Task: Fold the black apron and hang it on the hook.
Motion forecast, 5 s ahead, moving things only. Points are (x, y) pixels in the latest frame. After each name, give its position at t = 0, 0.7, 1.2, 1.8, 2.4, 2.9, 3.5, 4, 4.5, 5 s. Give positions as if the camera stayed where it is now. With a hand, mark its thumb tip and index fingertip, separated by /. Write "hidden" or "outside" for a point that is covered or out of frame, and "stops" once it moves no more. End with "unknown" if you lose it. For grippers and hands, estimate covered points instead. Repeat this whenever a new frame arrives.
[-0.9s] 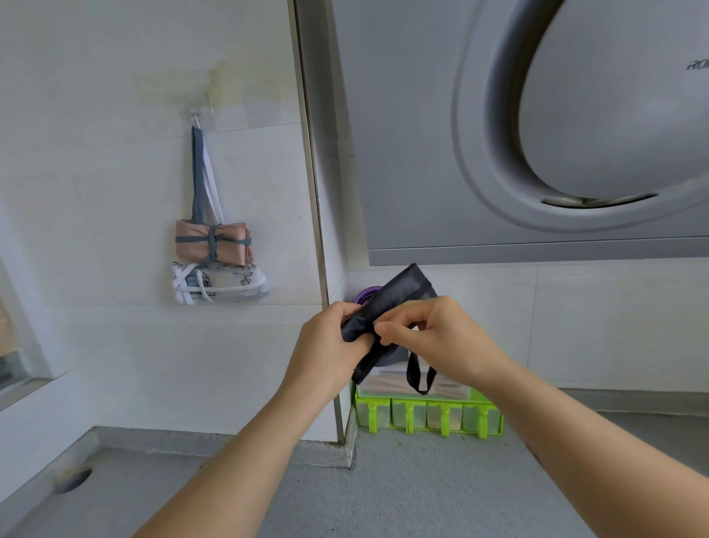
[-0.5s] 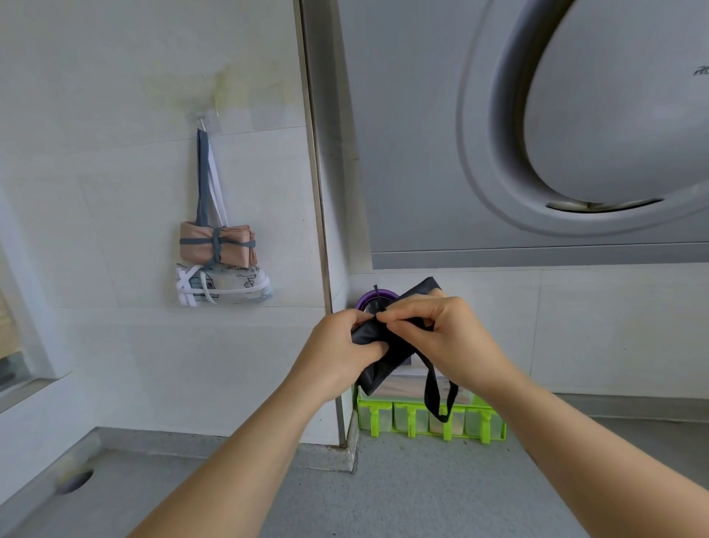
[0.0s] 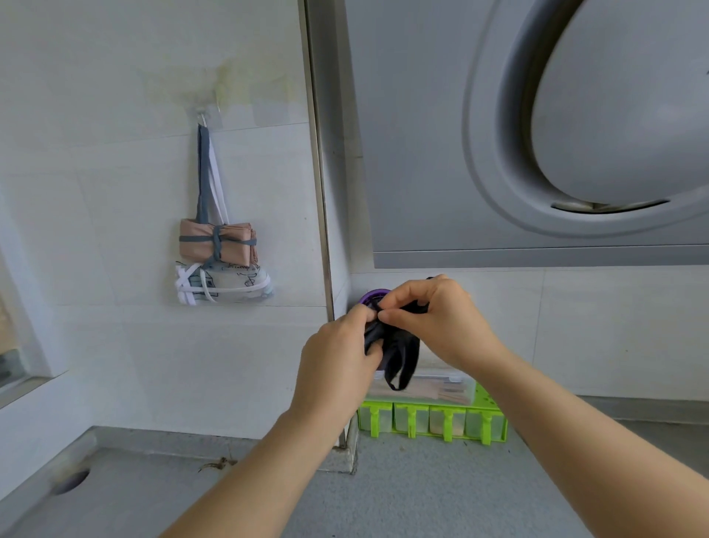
black apron: (394, 333) (390, 304) (395, 303) (393, 311) (374, 309) (373, 313) (364, 295) (374, 298) (386, 309) (377, 304)
left hand: (376, 325)/(376, 304) (386, 353)/(393, 308) (379, 299)/(403, 308) (412, 343)/(412, 324) (399, 337)/(403, 322) (396, 338)/(401, 327) (390, 318)/(393, 297) (404, 327)/(400, 305) (322, 238)/(346, 241) (277, 268)/(303, 277)
right hand: (373, 311)/(376, 316) (395, 299)/(393, 300) (401, 311)/(404, 315) (406, 312)/(408, 318) (393, 325)/(380, 304) (386, 319)/(397, 329) (395, 304)/(406, 292) (409, 301)/(401, 287) (388, 284)/(369, 269) (379, 271)/(362, 263)

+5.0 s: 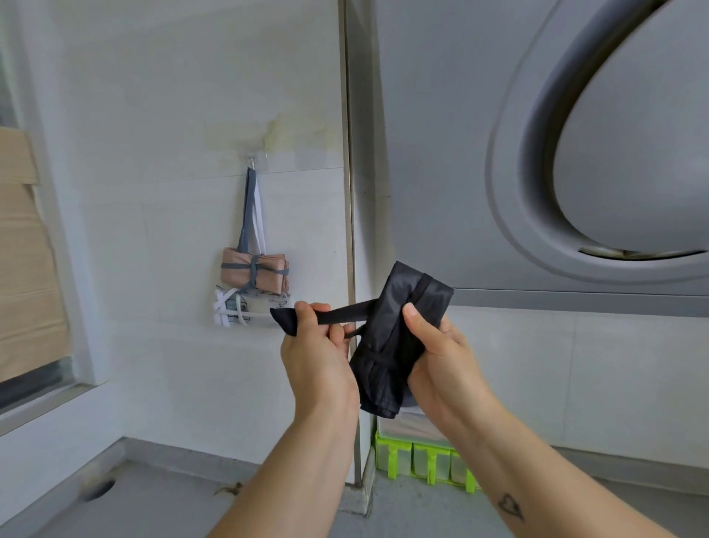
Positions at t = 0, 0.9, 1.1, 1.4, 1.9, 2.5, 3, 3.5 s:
black apron: (397, 338) (228, 247) (238, 224) (250, 224) (245, 239) (245, 244) (242, 238) (248, 241)
left hand: (306, 299)/(330, 308) (220, 158)/(224, 150) (236, 141)/(239, 136) (252, 143)/(255, 142) (253, 158)/(253, 159) (224, 243)/(227, 237) (222, 239)/(234, 239) (236, 256)/(225, 246)
right hand: (400, 307)/(385, 298) (251, 234)/(239, 207) (251, 215)/(245, 195) (261, 214)/(262, 194) (256, 235)/(259, 222) (262, 231)/(267, 219) (265, 228)/(270, 217) (265, 239)/(271, 209)

